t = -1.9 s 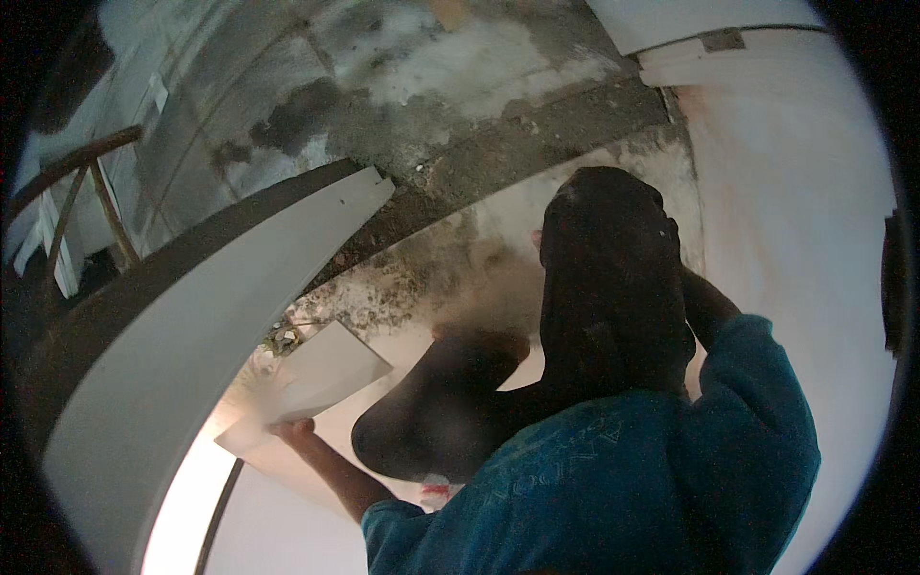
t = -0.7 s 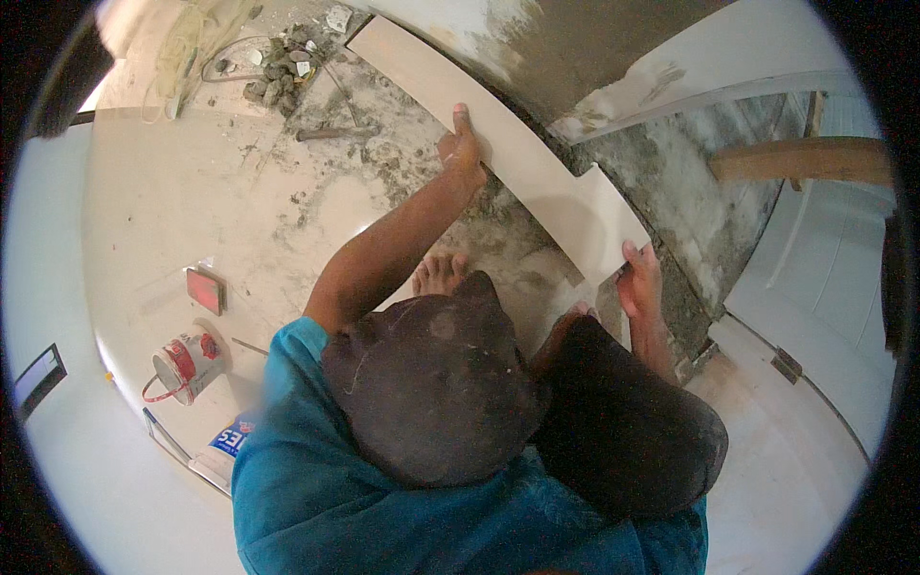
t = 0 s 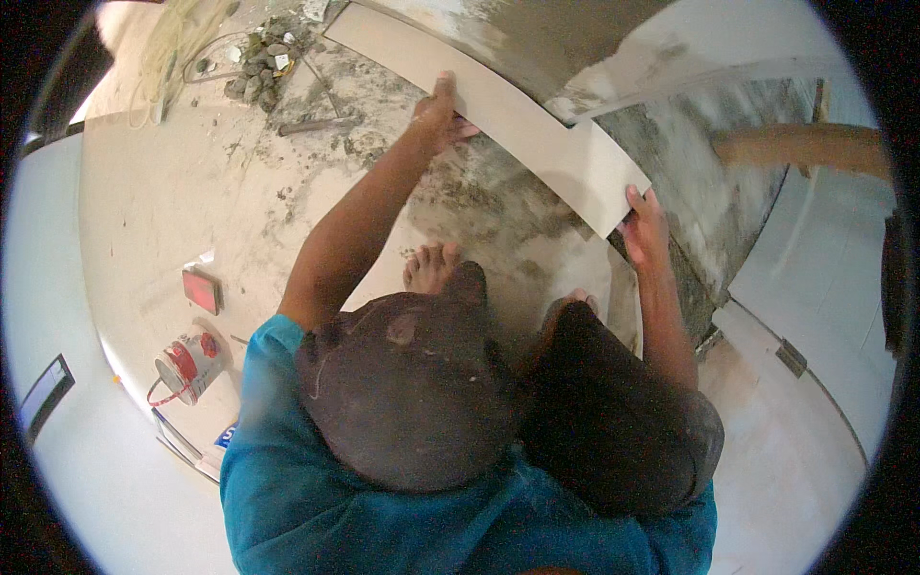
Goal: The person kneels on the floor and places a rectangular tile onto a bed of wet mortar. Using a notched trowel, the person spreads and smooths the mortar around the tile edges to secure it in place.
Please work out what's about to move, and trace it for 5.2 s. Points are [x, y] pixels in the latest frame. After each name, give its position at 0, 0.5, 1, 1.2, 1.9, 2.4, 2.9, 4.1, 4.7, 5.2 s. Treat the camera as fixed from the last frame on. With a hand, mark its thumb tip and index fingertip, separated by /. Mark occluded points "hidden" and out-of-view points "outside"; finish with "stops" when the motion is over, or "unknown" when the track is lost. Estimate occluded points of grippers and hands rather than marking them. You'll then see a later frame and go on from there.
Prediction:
left hand: [450, 73]/[460, 94] [457, 90]/[453, 103] [451, 85]/[441, 116] [457, 88]/[451, 118] [462, 96]/[460, 123] [461, 98]/[460, 123] [456, 98]/[455, 122] [452, 102]/[452, 123] [449, 112]/[438, 115] [493, 220]/[500, 180]
right hand: [632, 188]/[627, 177] [626, 184]/[620, 175] [623, 181]/[617, 173] [623, 183]/[619, 174] [625, 183]/[621, 172] [625, 186]/[620, 175] [627, 180]/[612, 176] [625, 177]/[608, 176] [621, 175]/[607, 172] [616, 173]/[599, 168]

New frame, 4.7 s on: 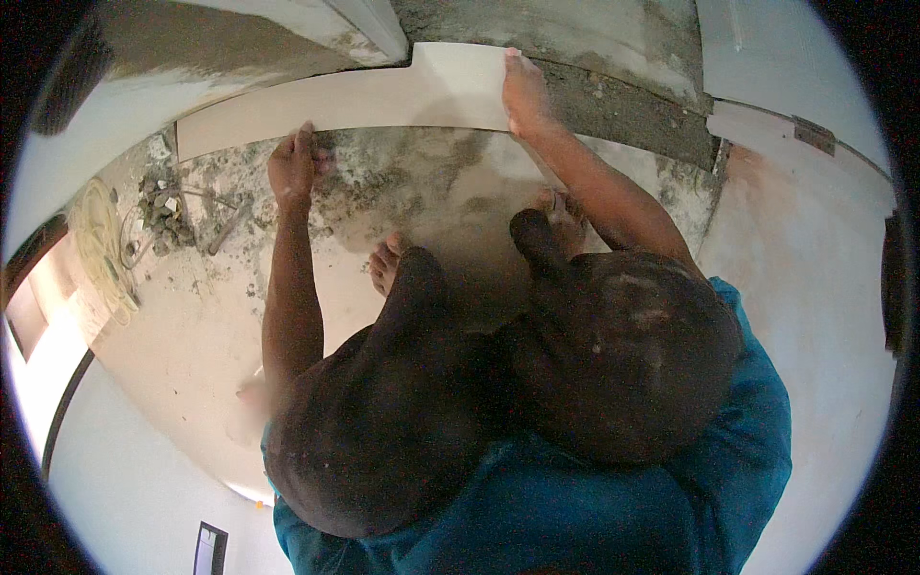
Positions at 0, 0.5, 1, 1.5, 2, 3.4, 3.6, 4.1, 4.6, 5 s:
long notched beige tile: [349, 101] [357, 100] [368, 99] [353, 105] [353, 105] [352, 108] [355, 102] [355, 100] [361, 98] [364, 97]
left hand: [308, 132]/[306, 140] [421, 189]/[396, 151] [333, 145]/[297, 113] [304, 144]/[268, 107] [304, 149]/[260, 118] [308, 149]/[240, 155] [308, 144]/[242, 147] stops

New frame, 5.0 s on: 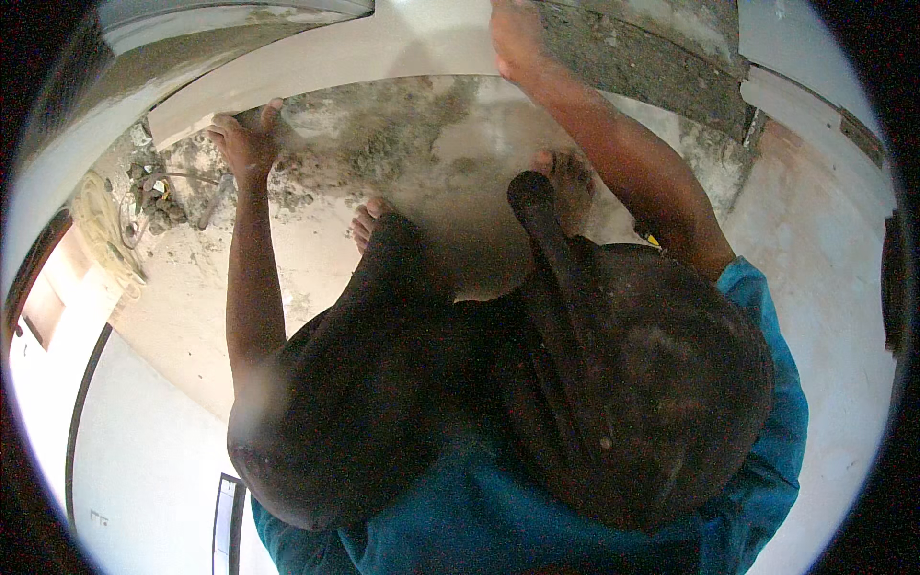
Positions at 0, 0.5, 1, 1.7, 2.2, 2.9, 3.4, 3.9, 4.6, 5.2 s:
long notched beige tile: [338, 53] [332, 57] [316, 59] [321, 58] [329, 67] [306, 130] [315, 177] [277, 230] [286, 240] [232, 266]
steel chisel: [214, 201] [214, 201] [214, 201] [214, 201] [214, 201] [214, 201] [214, 201] [229, 231] [288, 210] [267, 226]
left hand: [283, 106]/[216, 116] [285, 103]/[223, 114] [289, 105]/[223, 116] [285, 104]/[221, 116] [287, 114]/[229, 126] [271, 146]/[238, 164] [263, 194]/[252, 218] [237, 224]/[237, 226] [311, 216]/[294, 180] [294, 228]/[285, 199]
right hand: outside outside outside outside outside/[491, 2] [517, 26]/[504, 35] [501, 71]/[499, 78] [503, 121]/[514, 135] [457, 147]/[472, 159] [526, 46]/[531, 50]

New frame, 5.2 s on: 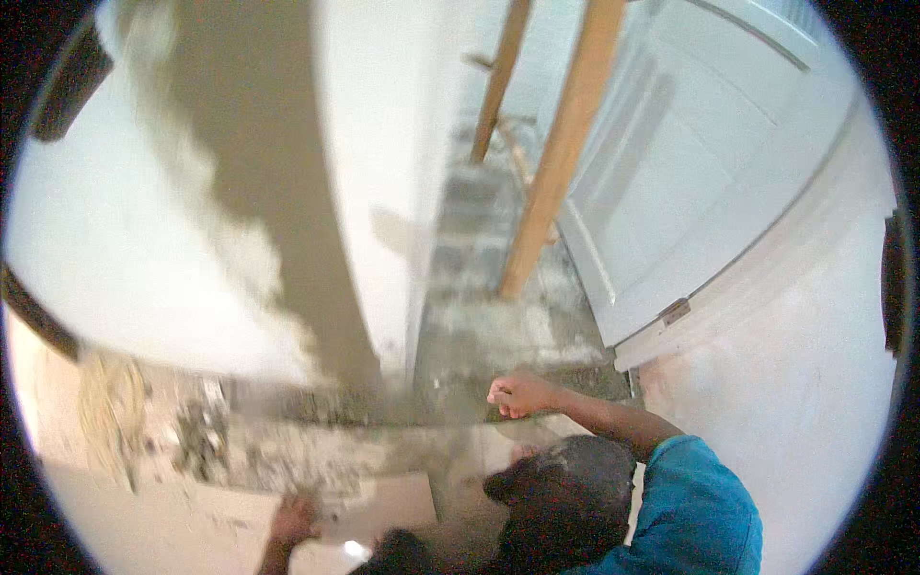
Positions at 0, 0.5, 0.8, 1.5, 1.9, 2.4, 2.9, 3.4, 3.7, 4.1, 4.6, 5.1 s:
steel chisel: [305, 515] [277, 513] [239, 508] [208, 531] [193, 541] [331, 460] [290, 473] [307, 447] [318, 433] [322, 428] stops
orange-handled claw hammer: hidden outside outside outside outside [584, 344] [460, 465] [407, 486] [381, 486] [373, 479] [375, 475] [359, 475]
left hand: [320, 528]/[316, 505] [288, 485]/[277, 475] [250, 496]/[243, 503] outside [181, 528]/[209, 543] [317, 440]/[326, 442] [280, 468]/[301, 455] [305, 438]/[316, 433] [315, 414]/[331, 420] [321, 409]/[331, 415] [322, 406]/[331, 413] [323, 400]/[331, 410]
right hand: [493, 398]/[495, 401] [535, 11]/[534, 25] outside outside outside [578, 391]/[575, 361] [462, 482]/[456, 460] [418, 495]/[415, 469] [406, 492]/[406, 466] [392, 485]/[395, 459] [390, 482]/[394, 455] [377, 484]/[390, 463]

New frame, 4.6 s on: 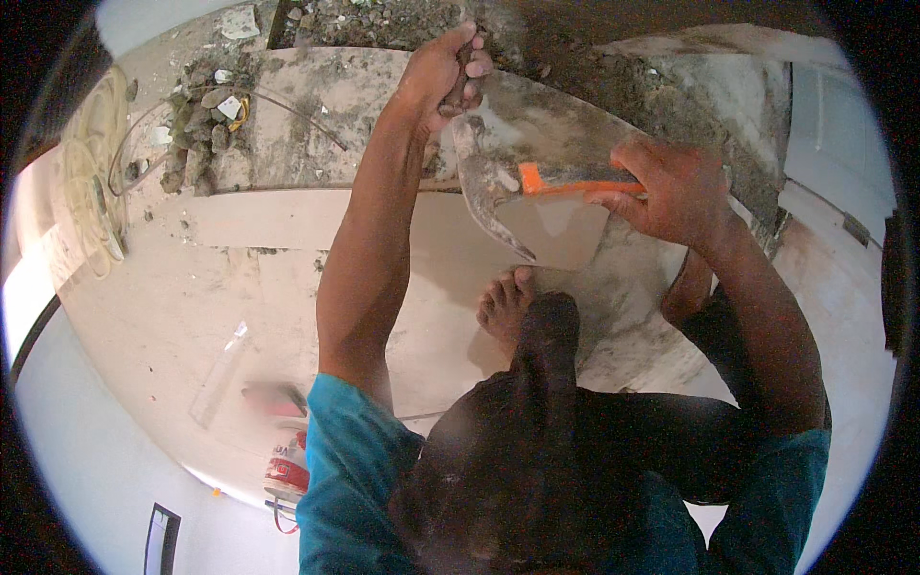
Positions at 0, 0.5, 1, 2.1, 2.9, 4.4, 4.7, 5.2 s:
steel chisel: [461, 65] [464, 64] [458, 60] [435, 59] [426, 51] [426, 55] [430, 51] [414, 62]
orange-handled claw hammer: [556, 178] [520, 170] [535, 152] [528, 192] [460, 227] [480, 286] [505, 170] [498, 174]
left hand: [470, 29]/[482, 45] [475, 21]/[482, 41] [477, 16]/[483, 40] [445, 13]/[463, 37] [444, 1]/[452, 20] [443, 10]/[448, 28] [444, 10]/[448, 25] [426, 21]/[439, 39]
right hand: [594, 206]/[617, 159] [563, 199]/[596, 168] [570, 191]/[603, 166] [577, 219]/[593, 171] [532, 222]/[558, 179] [524, 213]/[552, 167] [533, 218]/[551, 166] [544, 198]/[570, 147]

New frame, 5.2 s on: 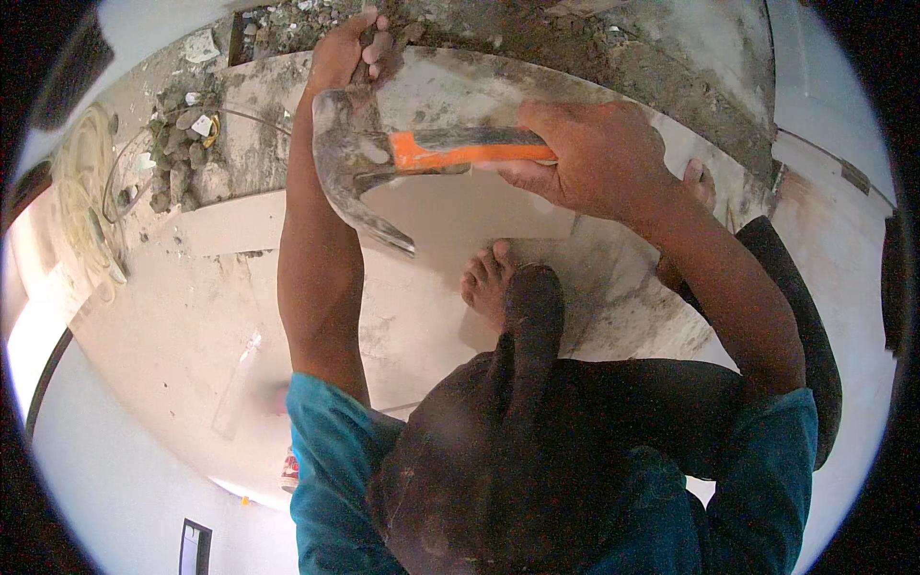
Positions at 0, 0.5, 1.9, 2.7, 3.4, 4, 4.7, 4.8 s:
steel chisel: [365, 55] [357, 51] [400, 23] [400, 19] [387, 23] [388, 8] [383, 19] [384, 18]
orange-handled claw hammer: [446, 148] [417, 214] [477, 79] [486, 66] [473, 92] [461, 72] [477, 97] [446, 94]
left hand: [371, 14]/[385, 28] outside/[379, 18] outside/[412, 3] outside outside/[409, 11] outside outside/[397, 2] outside
right hand: [495, 166]/[520, 110] [478, 182]/[490, 132] [514, 155]/[544, 108] [521, 128]/[555, 105] [514, 166]/[534, 121] [501, 145]/[524, 106] [498, 154]/[521, 107] [501, 137]/[528, 98]

